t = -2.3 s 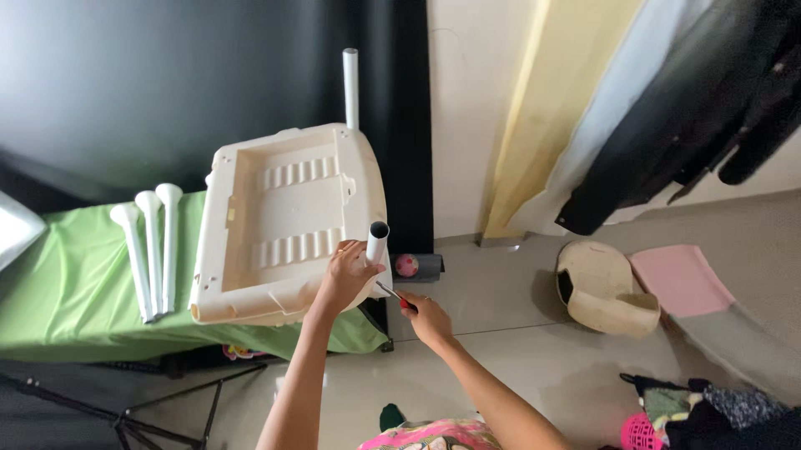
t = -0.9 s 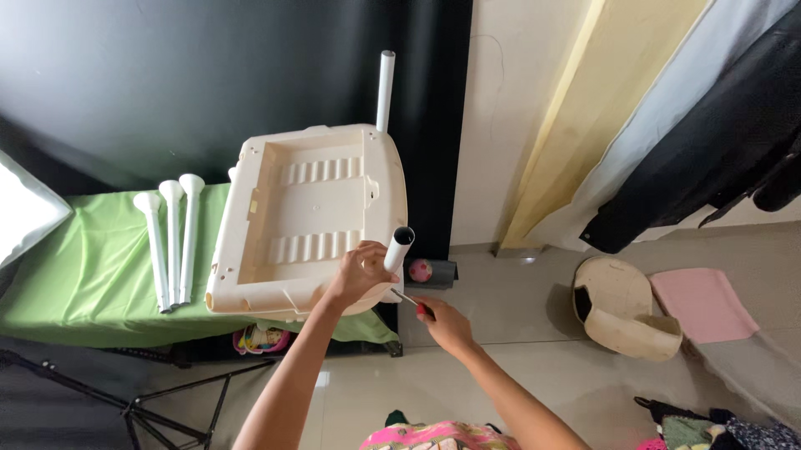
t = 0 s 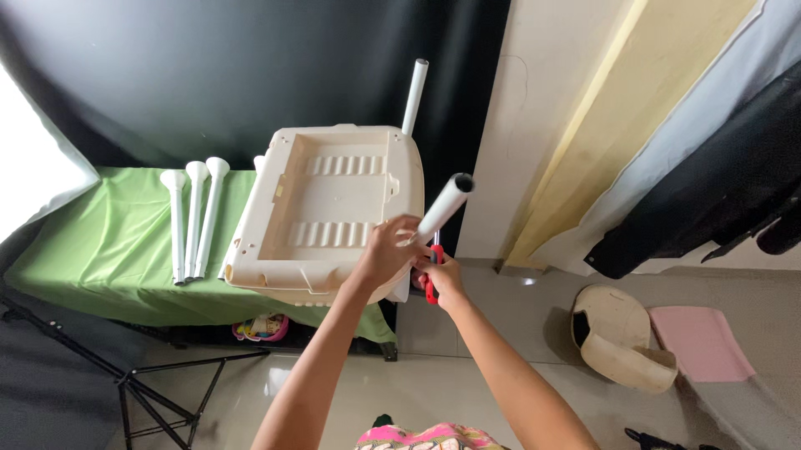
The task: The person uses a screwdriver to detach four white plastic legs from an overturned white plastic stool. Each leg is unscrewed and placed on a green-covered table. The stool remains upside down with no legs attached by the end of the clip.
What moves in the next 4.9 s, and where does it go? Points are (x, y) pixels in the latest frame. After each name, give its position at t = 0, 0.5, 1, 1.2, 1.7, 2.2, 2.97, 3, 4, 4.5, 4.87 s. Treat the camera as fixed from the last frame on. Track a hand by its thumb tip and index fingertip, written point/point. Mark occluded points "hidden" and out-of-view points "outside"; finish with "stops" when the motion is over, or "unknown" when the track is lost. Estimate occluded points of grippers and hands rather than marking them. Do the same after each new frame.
red and black screwdriver: (434, 265) (431, 263) (437, 263) (433, 260) (438, 255) (455, 246) (356, 242) (348, 245) (228, 273) (226, 269) (233, 227)
white tube leg: (442, 210) (455, 173) (456, 193) (432, 169) (473, 209) (496, 202) (314, 174) (299, 177) (248, 230) (248, 229) (228, 221)
left hand: (425, 246)/(423, 220) (450, 220)/(430, 196) (450, 233)/(434, 208) (442, 213)/(419, 199) (402, 292)/(387, 228) (400, 288)/(385, 231) (317, 271)/(303, 250) (304, 271)/(291, 252) (237, 271)/(230, 260) (242, 274)/(233, 258) (221, 211)/(220, 196)
right hand: (413, 259)/(418, 252) (414, 262)/(421, 262) (420, 265)/(422, 256) (411, 264)/(416, 251) (412, 262)/(415, 250) (425, 248)/(430, 233) (333, 249)/(336, 248) (327, 250)/(330, 249) (219, 272)/(221, 273) (215, 269)/(219, 270) (222, 226)/(224, 227)

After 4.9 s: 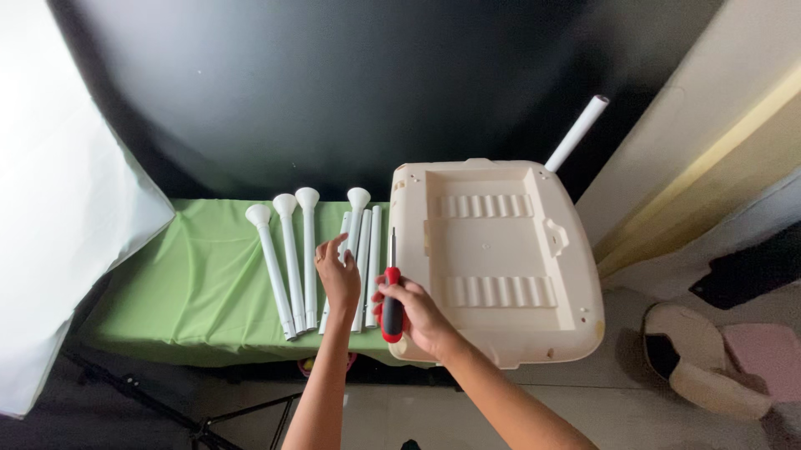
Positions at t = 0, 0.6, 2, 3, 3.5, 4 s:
red and black screwdriver: (393, 285) (644, 261) (551, 205) (546, 206) stops
left hand: (348, 256)/(347, 237) (563, 204)/(568, 189) (558, 161)/(541, 161) (564, 165)/(548, 165) (565, 167)/(546, 159) (564, 172)/(550, 156)
right hand: (384, 285)/(376, 283) (637, 255)/(623, 259) (558, 213)/(550, 206) (553, 209)/(543, 200) (554, 209)/(545, 201) (548, 212)/(538, 203)

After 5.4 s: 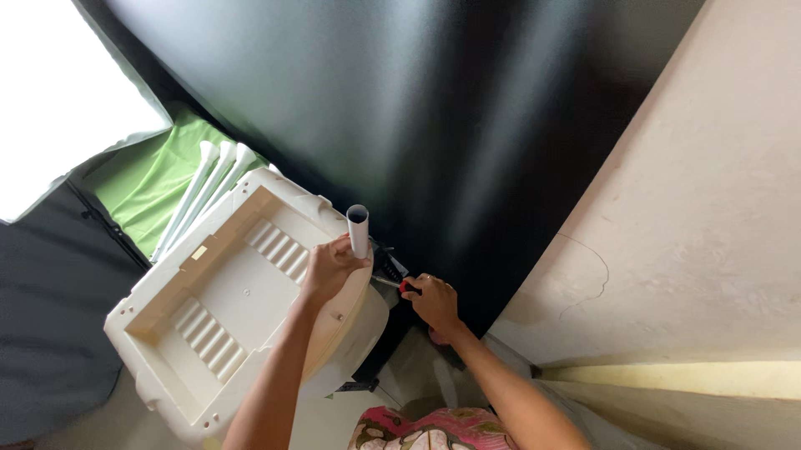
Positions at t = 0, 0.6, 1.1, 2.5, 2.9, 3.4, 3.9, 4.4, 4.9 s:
red and black screwdriver: (403, 286) (404, 289) (403, 289) (404, 290) (403, 288) (404, 288) (406, 287) (410, 279) (389, 263)
left hand: (370, 263)/(369, 243) (376, 227)/(374, 248) (369, 223)/(371, 238) (385, 239)/(366, 252) (387, 246)/(371, 243) (377, 256)/(370, 243) (377, 260)/(364, 242) (378, 256)/(371, 235) (382, 248)/(376, 235)
right hand: (403, 293)/(408, 281) (405, 293)/(407, 280) (404, 294)/(408, 281) (404, 296)/(406, 283) (403, 295)/(407, 283) (403, 297)/(407, 284) (406, 293)/(410, 281) (382, 290)/(398, 291) (364, 277)/(377, 274)

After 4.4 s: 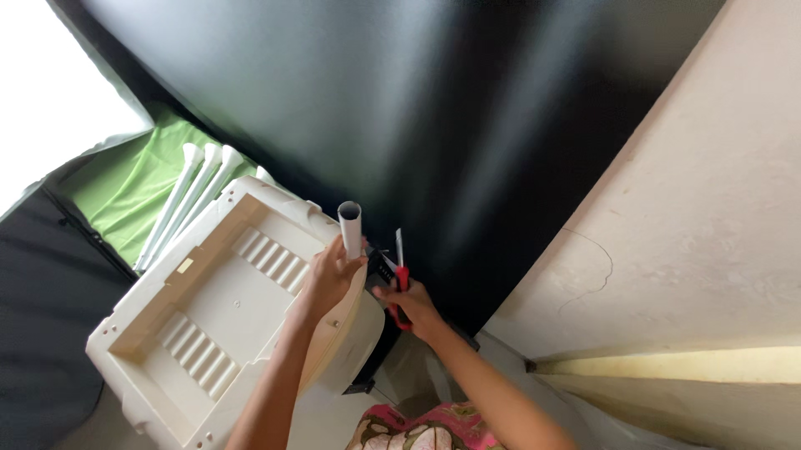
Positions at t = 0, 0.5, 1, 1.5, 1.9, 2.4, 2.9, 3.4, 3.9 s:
red and black screwdriver: (402, 279) (380, 263) (384, 266) (384, 271) (385, 268) (385, 266) (388, 271) (364, 310) (242, 420)
white tube leg: (350, 231) (353, 222) (351, 223) (357, 228) (360, 169) (370, 152) (200, 207) (232, 273) (234, 317)
left hand: (368, 257)/(360, 236) (372, 249)/(365, 236) (371, 222)/(368, 244) (368, 228)/(368, 240) (384, 178)/(377, 196) (395, 189)/(363, 168) (193, 168)/(197, 164) (195, 233)/(204, 235) (192, 279)/(207, 278)
right hand: (374, 291)/(390, 292) (355, 279)/(369, 275) (356, 277)/(365, 267) (359, 279)/(367, 269) (356, 271)/(368, 266) (353, 272)/(370, 271) (362, 271)/(382, 268) (342, 303)/(366, 304) (227, 400)/(242, 387)

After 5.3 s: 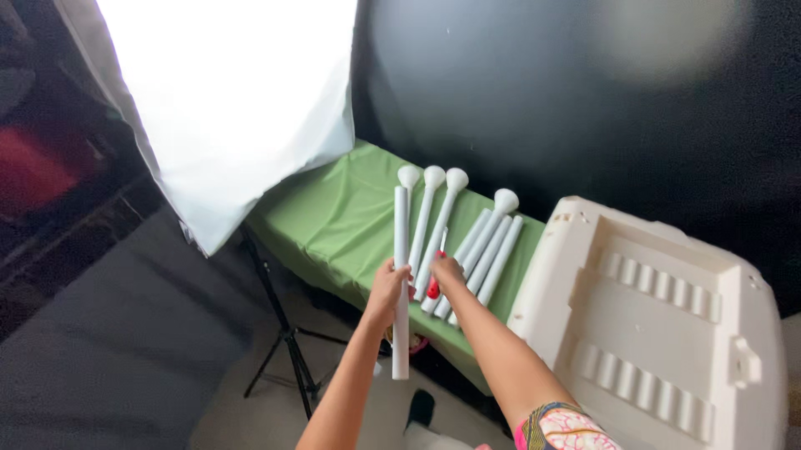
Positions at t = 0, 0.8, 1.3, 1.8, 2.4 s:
white tube leg: (400, 283) (400, 249) (442, 224) (534, 252) (639, 292)
left hand: (407, 268)/(408, 263) (410, 236)/(412, 233) (447, 199)/(454, 204) (544, 239)/(537, 236) (655, 301)/(628, 287)
right hand: (431, 264)/(436, 265) (437, 269)/(443, 265) (463, 220)/(459, 225) (514, 284)/(546, 279) (641, 340)/(666, 335)

